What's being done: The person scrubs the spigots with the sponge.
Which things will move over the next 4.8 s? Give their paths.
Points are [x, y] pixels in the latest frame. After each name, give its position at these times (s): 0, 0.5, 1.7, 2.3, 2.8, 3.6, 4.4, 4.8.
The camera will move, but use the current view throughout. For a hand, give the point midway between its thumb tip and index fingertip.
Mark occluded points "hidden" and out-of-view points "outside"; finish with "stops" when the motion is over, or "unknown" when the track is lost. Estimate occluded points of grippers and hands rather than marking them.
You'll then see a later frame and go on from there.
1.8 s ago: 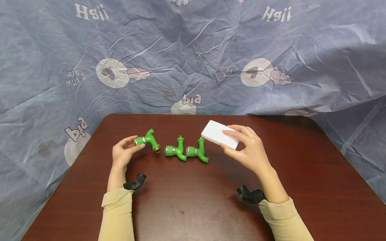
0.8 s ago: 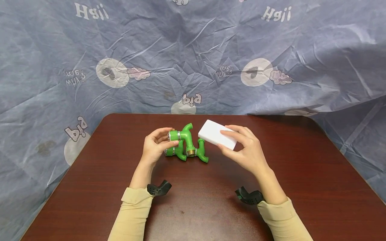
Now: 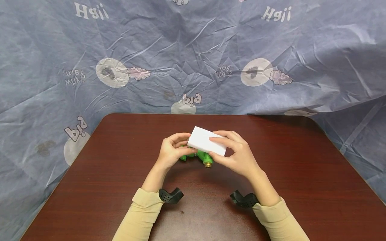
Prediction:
green spigot: [203, 154] [203, 151] [189, 134] [189, 134] [193, 134] [192, 135] [195, 144] [195, 143]
white sponge: [207, 141] [209, 138] [209, 143] [210, 140] [217, 132] [215, 140] [214, 134] [211, 136]
left hand: [197, 144] [198, 144] [186, 136] [185, 135] [186, 135] [188, 136] [194, 138] [194, 139]
right hand: [216, 146] [218, 143] [218, 146] [218, 147] [223, 138] [223, 145] [220, 139] [220, 139]

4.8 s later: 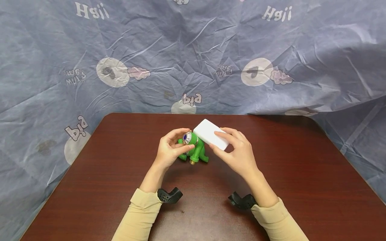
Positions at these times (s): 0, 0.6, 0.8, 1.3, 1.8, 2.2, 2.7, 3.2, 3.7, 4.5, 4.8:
green spigot: [195, 143] [193, 143] [192, 142] [196, 143] [196, 144] [193, 144] [189, 144] [192, 146] [191, 146] [187, 149] [190, 146]
right hand: [220, 139] [221, 140] [223, 138] [221, 138] [219, 140] [220, 141] [221, 140] [218, 142] [223, 140] [217, 147] [219, 145]

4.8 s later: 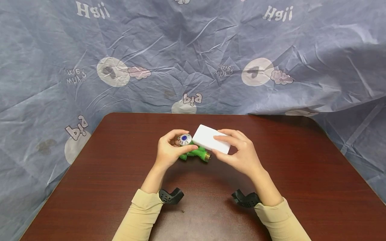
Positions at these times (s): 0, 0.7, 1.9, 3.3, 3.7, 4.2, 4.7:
green spigot: [191, 146] [189, 139] [192, 141] [193, 140] [191, 139] [195, 138] [196, 134]
white sponge: [212, 139] [214, 139] [218, 135] [214, 141] [209, 140] [214, 134] [221, 140]
right hand: [219, 145] [222, 143] [226, 141] [223, 147] [218, 147] [222, 142] [228, 144]

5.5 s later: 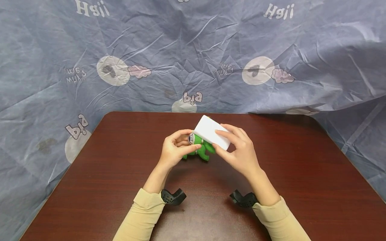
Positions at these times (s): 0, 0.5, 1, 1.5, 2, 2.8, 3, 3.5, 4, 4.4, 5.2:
green spigot: [200, 141] [193, 142] [196, 142] [195, 142] [192, 141] [193, 144] [194, 144] [198, 142] [191, 139] [188, 136] [195, 134]
white sponge: [213, 133] [214, 133] [214, 133] [214, 134] [214, 134] [215, 137] [214, 137] [214, 135] [212, 136] [210, 136] [221, 128]
left hand: [200, 139] [199, 137] [202, 142] [200, 141] [198, 139] [198, 137] [198, 138] [199, 141] [197, 141] [193, 138] [192, 137]
right hand: [220, 140] [221, 140] [221, 140] [221, 141] [222, 140] [222, 143] [221, 143] [222, 142] [221, 141] [219, 141] [228, 133]

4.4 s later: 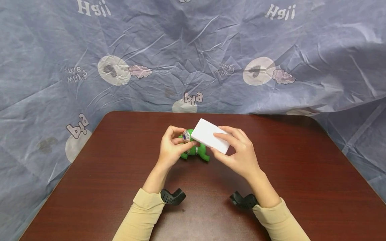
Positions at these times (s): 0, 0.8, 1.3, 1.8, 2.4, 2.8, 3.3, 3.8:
green spigot: [189, 136] [195, 134] [193, 132] [187, 130] [181, 130] [172, 134] [160, 139] [157, 145]
white sponge: [210, 136] [222, 129] [231, 125] [231, 125] [231, 127] [232, 129] [232, 132] [232, 136]
left hand: [194, 138] [193, 137] [191, 133] [185, 133] [177, 133] [167, 135] [154, 141] [153, 145]
right hand: [220, 141] [229, 134] [238, 129] [238, 130] [237, 131] [237, 132] [237, 135] [237, 140]

